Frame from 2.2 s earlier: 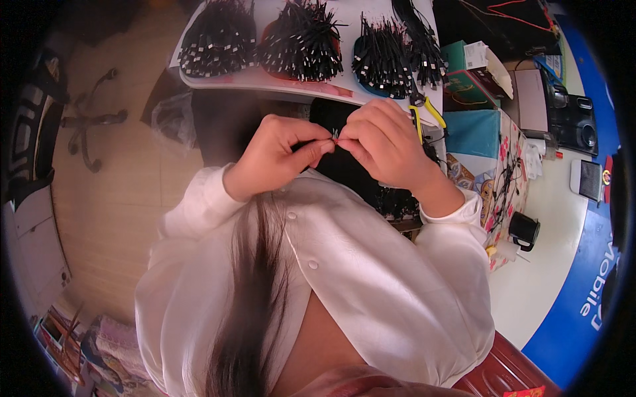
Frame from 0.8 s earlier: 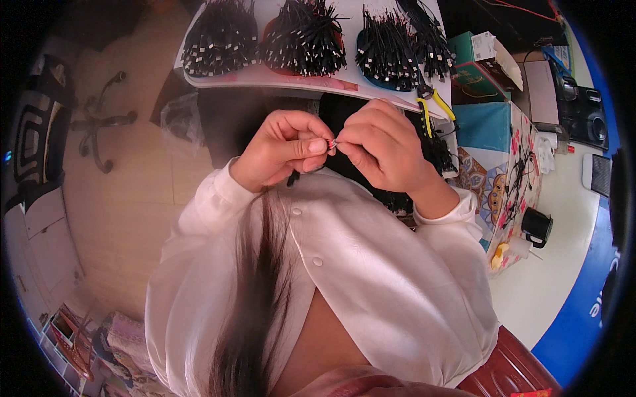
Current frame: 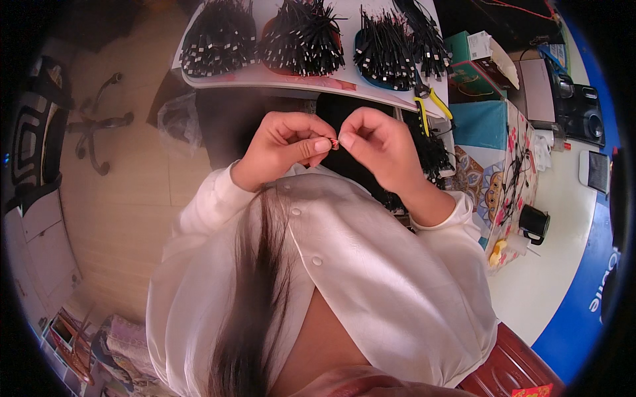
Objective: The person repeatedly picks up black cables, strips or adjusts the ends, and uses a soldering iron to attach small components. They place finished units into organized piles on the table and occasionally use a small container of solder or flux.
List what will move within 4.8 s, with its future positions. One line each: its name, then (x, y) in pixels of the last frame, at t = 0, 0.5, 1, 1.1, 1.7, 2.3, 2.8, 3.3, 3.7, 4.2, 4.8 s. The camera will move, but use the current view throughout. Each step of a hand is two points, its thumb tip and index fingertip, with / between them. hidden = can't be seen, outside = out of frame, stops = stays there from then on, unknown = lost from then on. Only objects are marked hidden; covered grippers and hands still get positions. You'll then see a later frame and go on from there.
black multi-connector cable bundle: (334, 144) (333, 140) (331, 142) (331, 145) (330, 139) (322, 2) outside hidden hidden hidden outside
left hand: (325, 143)/(332, 145) (324, 137)/(331, 139) (318, 140)/(326, 146) (321, 140)/(329, 146) (324, 141)/(330, 141) (308, 6)/outside outside outside outside outside outside
right hand: (343, 141)/(343, 136) (341, 141)/(344, 128) (343, 148)/(346, 137) (341, 150)/(347, 139) (341, 147)/(345, 133) (350, 116)/(349, 104) (274, 162)/(271, 162) (276, 163)/(273, 161) (276, 164)/(273, 162) (277, 163)/(277, 161) (276, 166)/(279, 163)

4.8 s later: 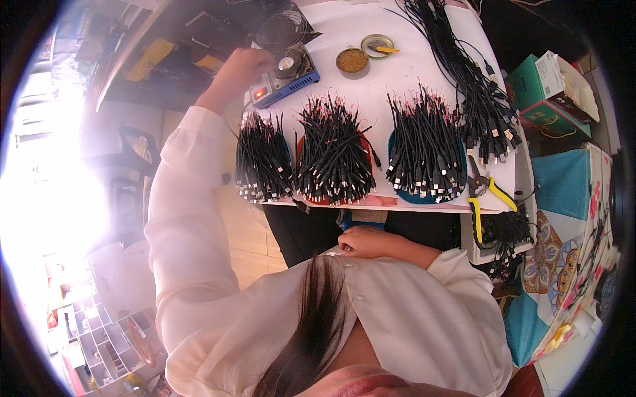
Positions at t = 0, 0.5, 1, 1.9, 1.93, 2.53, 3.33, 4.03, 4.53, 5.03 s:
black multi-connector cable bundle: (274, 67) (278, 63) (285, 105) (335, 363) (352, 370) (552, 145) (515, 218) hidden hidden hidden
short black cable: hidden hidden hidden hidden hidden hidden hidden (231, 126) (276, 204) (304, 123)
short black cable: hidden hidden hidden hidden hidden hidden hidden (360, 132) (350, 124) (375, 118)
left hand: (270, 67)/(270, 64) (272, 66)/(272, 62) (271, 66)/(271, 63) outside/(188, 386) outside (347, 266)/(356, 255) (262, 134)/(252, 139) (218, 133)/(220, 135) (273, 183)/(274, 183) (335, 140)/(317, 136)
right hand: (341, 256)/(347, 250) (342, 255)/(347, 249) (342, 255)/(347, 248) (330, 353)/(336, 330) (335, 354)/(347, 331) (540, 158)/(537, 163) (533, 198)/(529, 196) (373, 140)/(375, 132) (360, 129)/(357, 120) (385, 123)/(392, 120)

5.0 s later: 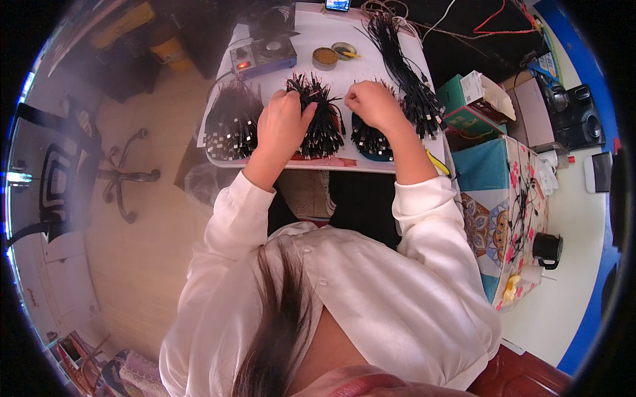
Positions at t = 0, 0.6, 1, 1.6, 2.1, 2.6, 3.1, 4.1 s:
short black cable: (288, 89) (294, 82) (289, 95) (289, 93) (288, 91) (290, 94) (289, 95) (271, 96)
short black cable: (339, 99) (332, 88) (322, 68) (346, 64) (327, 85) (330, 86) (331, 88) (351, 85)
left hand: (313, 105)/(296, 103) (308, 104)/(298, 94) (294, 98)/(288, 93) (265, 90)/(262, 87) (291, 100)/(286, 93) (301, 103)/(291, 103) (298, 102)/(290, 104) (269, 85)/(278, 93)
right hand: (348, 103)/(352, 103) (342, 92)/(344, 95) (330, 76)/(329, 81) (346, 74)/(343, 77) (329, 96)/(336, 91) (329, 94)/(336, 97) (327, 101)/(338, 103) (339, 90)/(342, 101)

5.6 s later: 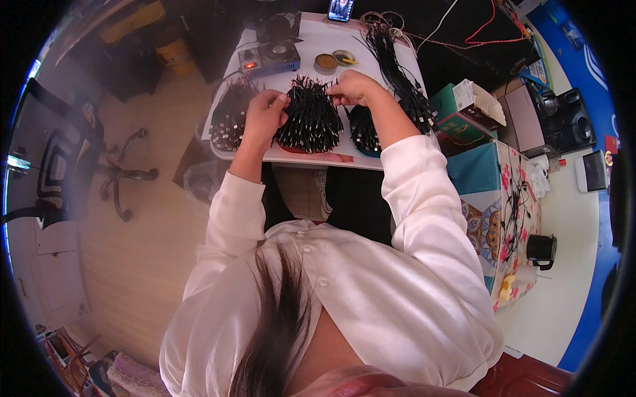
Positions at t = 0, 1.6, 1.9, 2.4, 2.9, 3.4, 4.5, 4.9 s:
short black cable: (281, 102) (283, 103) (284, 105) (279, 137) (344, 132) (349, 137) (351, 166) (353, 167)
short black cable: (333, 89) (334, 104) (316, 99) (351, 104) (346, 135) hidden hidden hidden
left hand: (285, 95)/(289, 101) (287, 100)/(288, 105) (289, 102)/(290, 106) (288, 100)/(293, 101) (341, 137)/(344, 135) (345, 143)/(352, 145) (344, 163)/(352, 173) (350, 172)/(358, 168)
right hand: (325, 91)/(332, 96) (329, 96)/(339, 106) (307, 99)/(320, 108) (350, 95)/(341, 106) (345, 154)/(346, 158) (371, 140)/(369, 137) (361, 159)/(356, 153) (366, 155)/(360, 156)

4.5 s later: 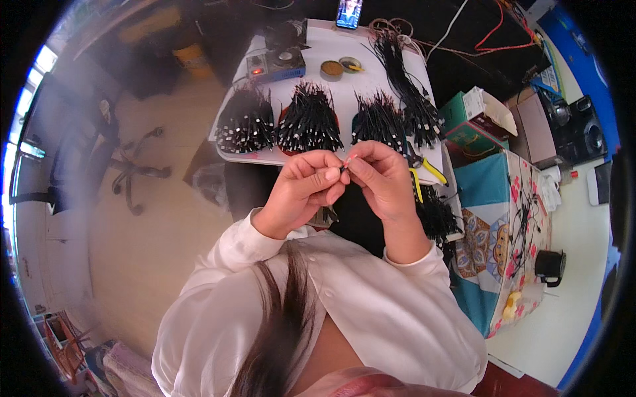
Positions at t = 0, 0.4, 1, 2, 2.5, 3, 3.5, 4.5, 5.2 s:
short black cable: (342, 170) (344, 172) (336, 149) (345, 137) (350, 149) (361, 166) (354, 159) (345, 130) (332, 202)
short black cable: hidden hidden (397, 118) (360, 161) (354, 146) (363, 166) hidden hidden hidden
long black USB cable: hidden hidden hidden hidden hidden hidden (409, 102) (419, 124) (339, 144)
left hand: (334, 166)/(342, 177) (341, 176)/(350, 173) (333, 156)/(338, 161) (344, 144)/(354, 144) (346, 153)/(356, 152) (354, 169)/(365, 174) (349, 162)/(358, 170) (344, 115)/(357, 116) (322, 197)/(332, 203)
right hand: (353, 163)/(348, 157) (358, 159)/(352, 160) (391, 119)/(395, 121) (364, 166)/(367, 166) (361, 147)/(362, 142) (373, 156)/(367, 154) (414, 104)/(413, 105) (420, 124)/(426, 123) (334, 155)/(322, 158)

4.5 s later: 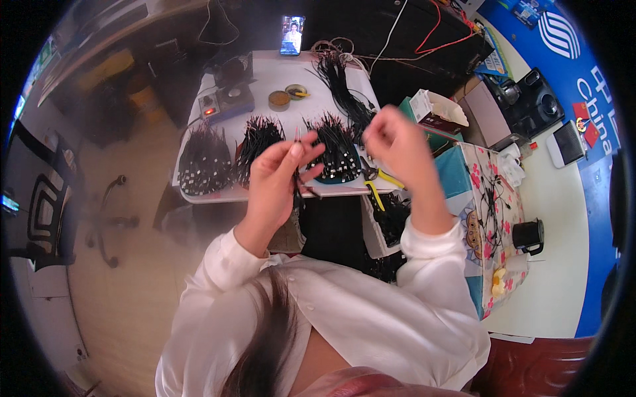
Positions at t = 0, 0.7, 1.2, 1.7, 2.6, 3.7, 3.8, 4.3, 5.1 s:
short black cable: (297, 159) (295, 227) (284, 175) (291, 182) (302, 199) (314, 214) (315, 213) (315, 210) (309, 208)
long black USB cable: (366, 139) (293, 173) (293, 182) (300, 192) (304, 200) (317, 215) (317, 215) (316, 213) (311, 210)
left hand: (294, 145)/(306, 143) (286, 225)/(296, 228) (282, 183)/(292, 173) (290, 190)/(299, 193) (296, 202)/(305, 207) (311, 214)/(319, 223) (311, 213)/(319, 222) (309, 212)/(316, 220) (307, 210)/(314, 219)
right hand: (367, 139)/(373, 137) (290, 184)/(280, 189) (283, 210)/(285, 202) (311, 197)/(313, 190) (316, 192)/(310, 191) (319, 200)/(318, 201) stops

